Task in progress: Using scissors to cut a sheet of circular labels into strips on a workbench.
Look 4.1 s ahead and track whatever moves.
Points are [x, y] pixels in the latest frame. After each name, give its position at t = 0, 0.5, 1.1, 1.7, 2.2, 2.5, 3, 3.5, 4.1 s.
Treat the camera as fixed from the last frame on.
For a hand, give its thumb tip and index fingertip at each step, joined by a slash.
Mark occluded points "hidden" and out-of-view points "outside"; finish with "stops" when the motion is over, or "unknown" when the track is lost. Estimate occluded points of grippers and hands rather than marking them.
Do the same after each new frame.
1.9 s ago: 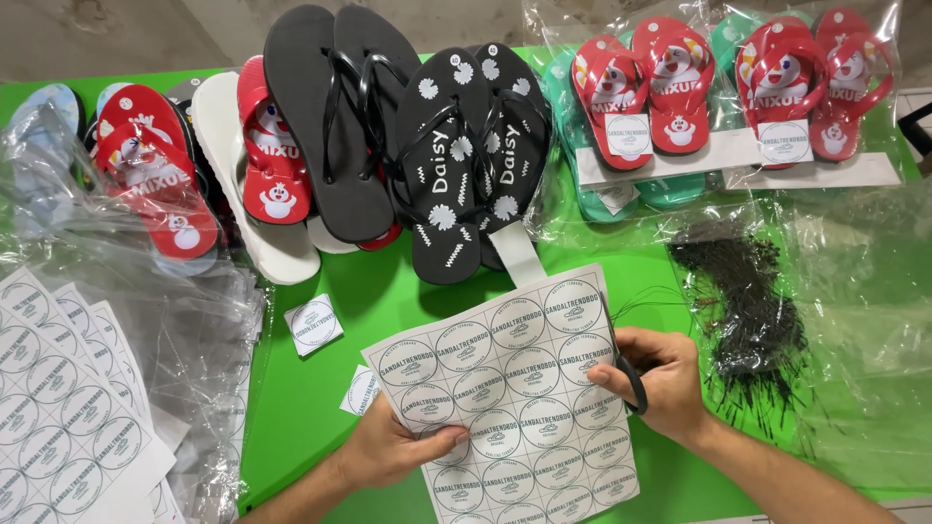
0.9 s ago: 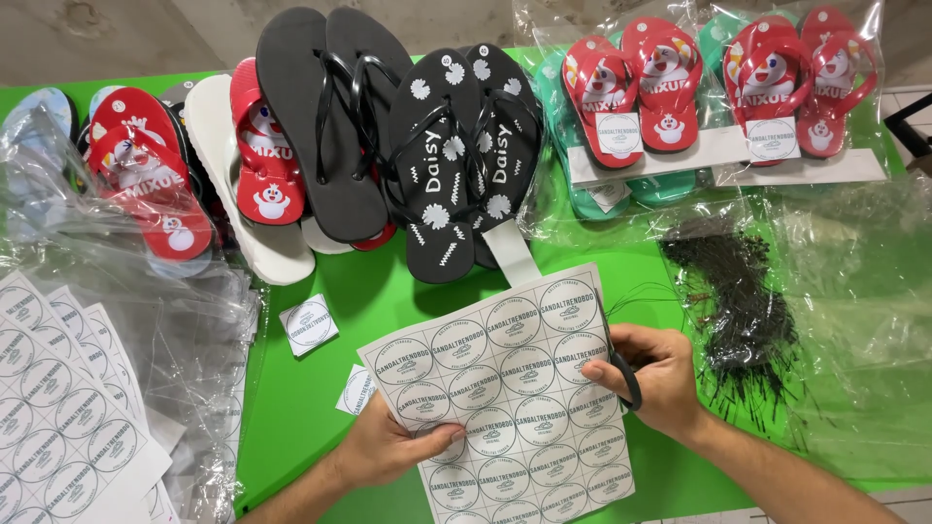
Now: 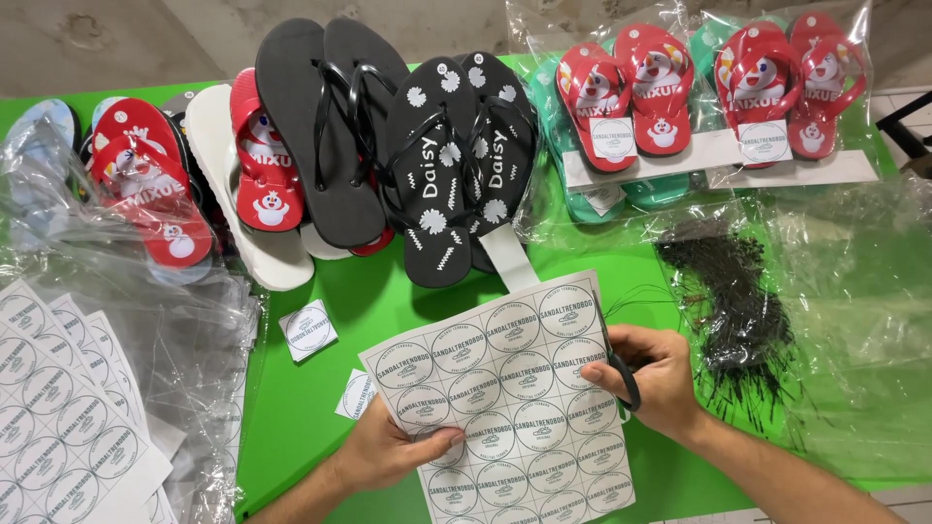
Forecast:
right hand: [585, 373]/[582, 349] [583, 374]/[581, 349] [584, 375]/[581, 350] [586, 375]/[583, 348] [587, 375]/[583, 351] [588, 375]/[584, 353] [588, 373]/[584, 350] [588, 374]/[584, 354] [590, 376]/[592, 368]

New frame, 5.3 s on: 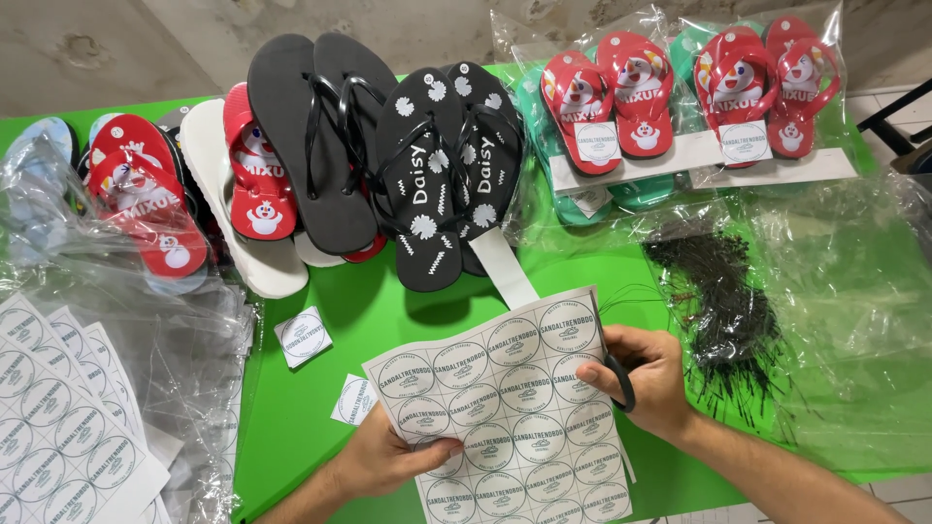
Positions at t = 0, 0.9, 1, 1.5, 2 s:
black-handled scissors: [609, 361] [607, 355] [607, 355] [608, 348] [619, 328]
left hand: [462, 445]/[471, 427] [461, 443]/[470, 412] [462, 443]/[471, 416] [462, 440]/[467, 412] [429, 436]/[445, 394]
right hand: [581, 372]/[578, 360] [579, 369]/[588, 371] [578, 368]/[582, 361] [580, 362]/[586, 360] [584, 343]/[594, 329]

